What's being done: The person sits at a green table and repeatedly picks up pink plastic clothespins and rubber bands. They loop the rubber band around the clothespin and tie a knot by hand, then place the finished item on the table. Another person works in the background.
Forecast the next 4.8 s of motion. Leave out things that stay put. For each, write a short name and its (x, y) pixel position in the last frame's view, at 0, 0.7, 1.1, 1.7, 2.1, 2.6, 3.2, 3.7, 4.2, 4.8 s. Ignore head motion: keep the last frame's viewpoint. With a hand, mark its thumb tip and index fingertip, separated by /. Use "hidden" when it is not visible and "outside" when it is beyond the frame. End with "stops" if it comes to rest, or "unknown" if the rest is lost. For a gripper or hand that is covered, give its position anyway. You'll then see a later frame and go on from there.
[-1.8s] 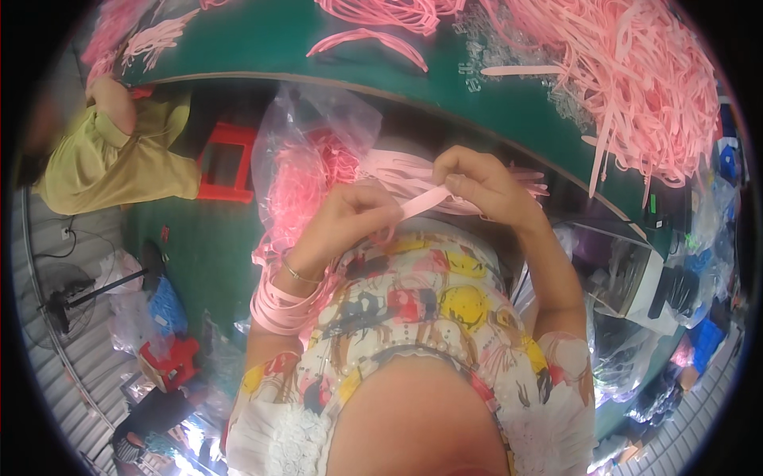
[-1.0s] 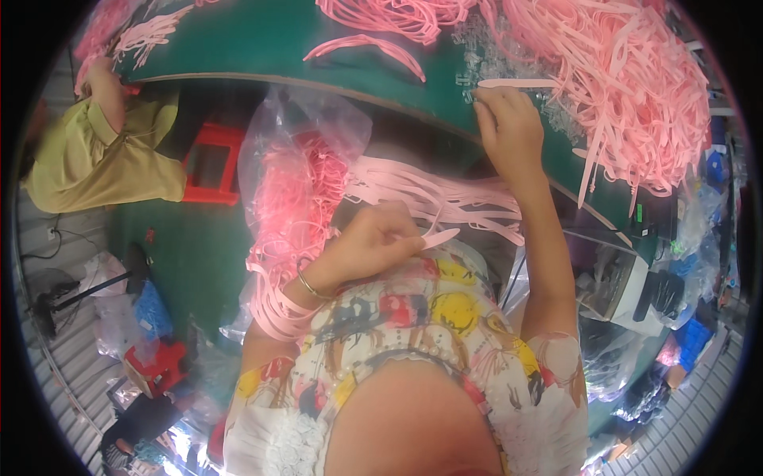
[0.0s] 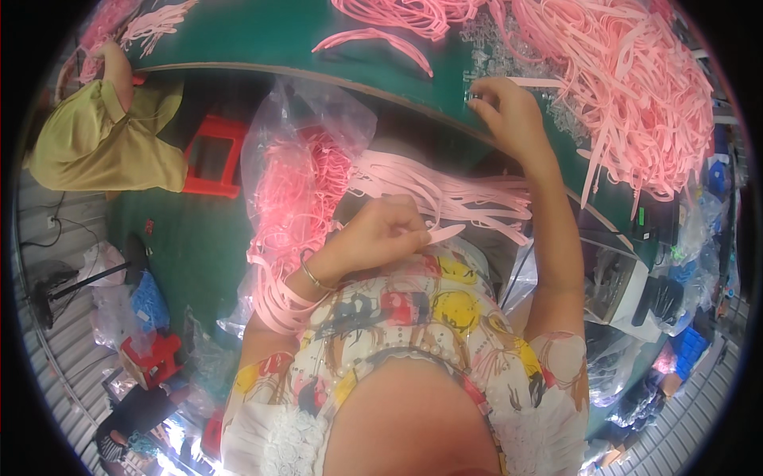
long pink strap: (440, 234) (418, 220) (423, 220) (423, 227) (420, 215) (419, 200) (414, 207) (422, 224) (398, 210) (412, 194)
clear plastic buckle: (470, 98) (421, 206) (421, 211) (418, 215) (421, 211) (422, 195) (414, 204) (422, 224) (404, 197) hidden
left hand: (423, 239)/(419, 243) (419, 215)/(415, 223) (409, 218)/(408, 222) (412, 227)/(417, 224) (409, 217)/(419, 196) (412, 199)/(420, 190) (410, 210)/(404, 203) (418, 235)/(413, 227) (396, 203)/(398, 214) (366, 177)/(361, 165)
right hand: (475, 102)/(477, 90) (432, 205)/(431, 194) (434, 225)/(428, 205) (431, 218)/(428, 215) (432, 213)/(430, 218) (429, 196)/(431, 189) (430, 209)/(431, 205) (421, 210)/(426, 223) (414, 203)/(412, 196) (424, 191)/(420, 190)

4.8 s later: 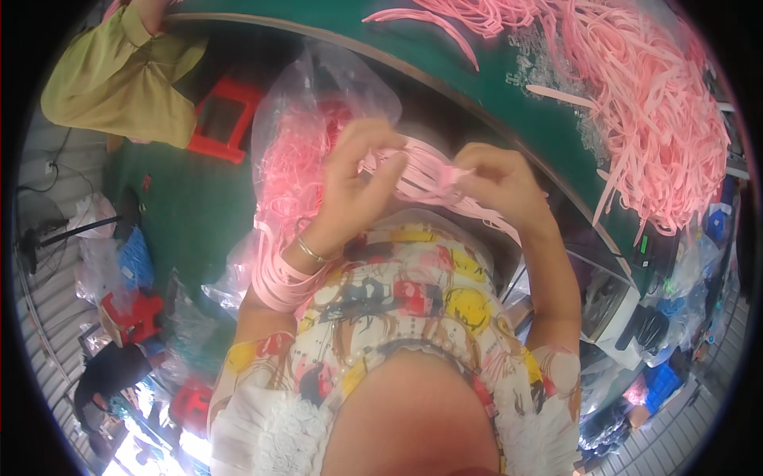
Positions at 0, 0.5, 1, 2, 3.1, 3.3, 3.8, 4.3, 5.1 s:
long pink strap: (444, 181) (517, 116) (457, 125) (502, 180) (463, 198) (468, 179) (481, 190) (476, 202) (473, 208)
left hand: (400, 155)/(397, 142) (372, 145)/(388, 134) (395, 114)/(427, 122) (448, 150)/(445, 182) (462, 166)/(466, 156) (453, 161)/(457, 152) (454, 183)/(451, 195) (445, 198)/(441, 203) (451, 191)/(446, 200)
right hand: (455, 179)/(450, 179) (612, 213)/(596, 205) (517, 219)/(505, 208) (494, 204)/(511, 155) (443, 203)/(476, 143) (461, 193)/(478, 150) (503, 219)/(503, 187) (495, 230)/(496, 205) (500, 221)/(502, 226)

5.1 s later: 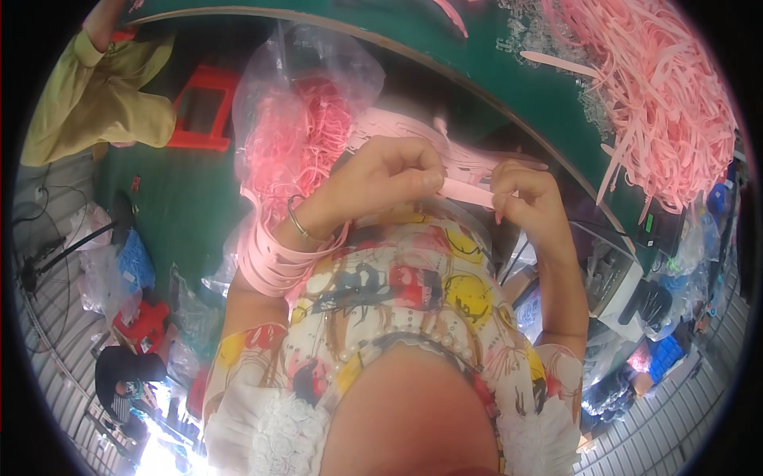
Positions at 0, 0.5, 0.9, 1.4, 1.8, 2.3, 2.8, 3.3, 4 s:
long pink strap: (466, 193) (465, 195) (467, 199) (471, 184) (469, 179) (486, 193) (478, 207) (482, 214) (478, 216)
clear plastic buckle: hidden hidden hidden hidden hidden (513, 155) (492, 192) (492, 204) (479, 215)
left hand: (439, 177)/(435, 186) (435, 177)/(431, 186) (440, 192)/(433, 184) (453, 161)/(451, 150) (493, 54)/(491, 44) (509, 159)/(508, 150) (483, 190)/(492, 185) (470, 205)/(492, 196) (478, 221)/(468, 224)

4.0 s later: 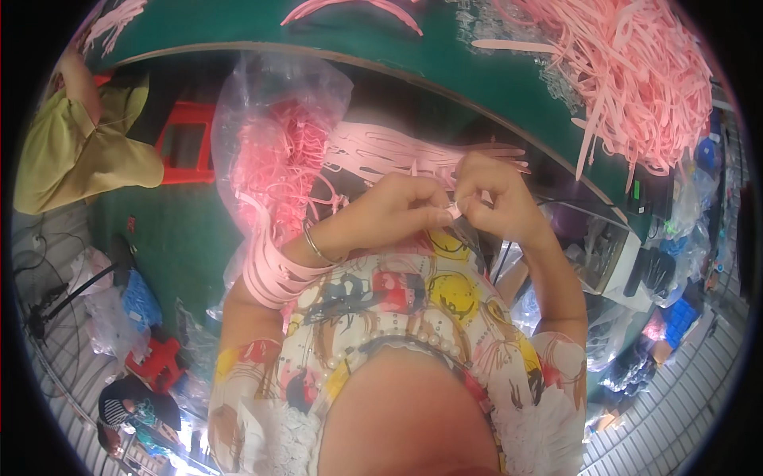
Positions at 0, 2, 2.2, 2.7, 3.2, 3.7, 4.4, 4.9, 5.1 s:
long pink strap: (453, 211) (423, 206) (422, 218) (424, 185) (328, 149) (274, 196) hidden hidden hidden
clear plastic buckle: (454, 209) (426, 202) (428, 216) (419, 177) hidden hidden hidden hidden hidden
short pink plastic strip: hidden hidden hidden hidden hidden hidden (376, 2) (388, 144) (388, 178)
left hand: (453, 215)/(445, 221) (420, 197)/(421, 212) (416, 206)/(421, 218) (408, 174)/(405, 172) (322, 130)/(337, 107) (463, 252)/(482, 240) (374, 100)/(378, 75) (371, 145)/(381, 135) (369, 172)/(379, 161)
right hand: (466, 204)/(464, 205) (436, 201)/(432, 193) (442, 215)/(434, 207) (427, 180)/(419, 168) (337, 196)/(327, 165) (252, 161)/(249, 145) (407, 11)/(404, 0) (466, 159)/(468, 148) (490, 179)/(491, 169)

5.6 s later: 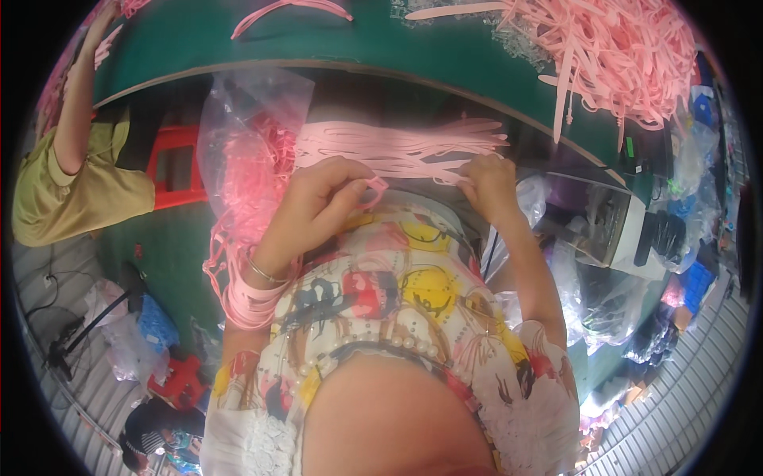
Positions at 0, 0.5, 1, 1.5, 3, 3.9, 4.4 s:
short pink plastic strip: (374, 190) (382, 194) (382, 194) (370, 188) (323, 206) (338, 193) (329, 213)
long pink strap: (446, 178) (447, 180) (446, 184) (419, 185) (349, 195) stops
left hand: (357, 186)/(369, 179) (368, 192)/(377, 188) (370, 191)/(377, 185) (352, 185)/(364, 178) (308, 191)/(324, 194) (325, 183)/(336, 175) (322, 201)/(330, 207)
right hand: (464, 182)/(463, 174) (467, 183)/(463, 178) (466, 181)/(465, 177) (444, 193)/(420, 176) (362, 187)/(358, 197) (360, 184)/(358, 192) (372, 169)/(361, 180)

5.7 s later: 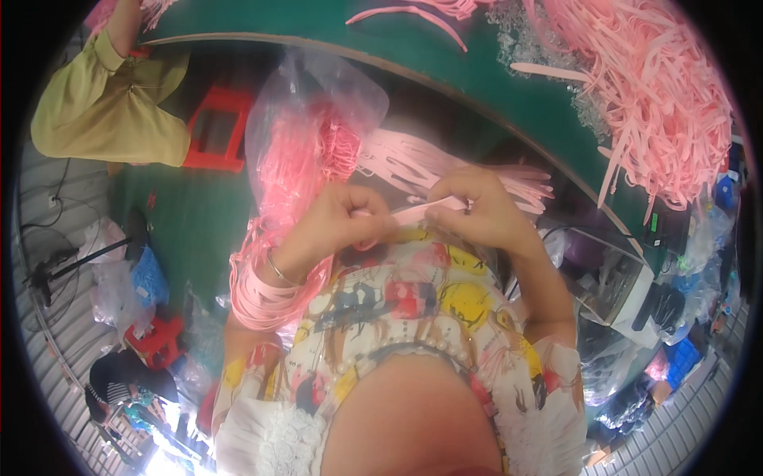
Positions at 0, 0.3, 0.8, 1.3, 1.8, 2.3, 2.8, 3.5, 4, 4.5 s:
short pink plastic strip: (367, 232) (383, 230) hidden hidden hidden hidden hidden hidden hidden hidden
long pink strap: (417, 213) (426, 213) (441, 218) (443, 223) (444, 223) (441, 215) (429, 213) (436, 210) (427, 206) (430, 186)
clear plastic buckle: hidden hidden hidden (489, 62) (479, 55) (477, 108) (426, 195) (432, 197) (430, 201) (432, 181)
left hand: (387, 225)/(384, 229) (400, 225)/(400, 230) (422, 229)/(414, 228) (424, 230)/(417, 229) (423, 230)/(422, 229) (421, 221)/(420, 221) (420, 213)/(415, 213) (421, 204)/(417, 202) (415, 211)/(423, 196) (418, 189)/(424, 183)
right hand: (435, 214)/(434, 205) (444, 212)/(443, 201) (511, 63)/(514, 58) (502, 69)/(505, 58) (486, 62)/(488, 52) (486, 115)/(489, 102) (435, 199)/(429, 194) (443, 200)/(437, 198) (440, 204)/(440, 209) (436, 181)/(436, 179)

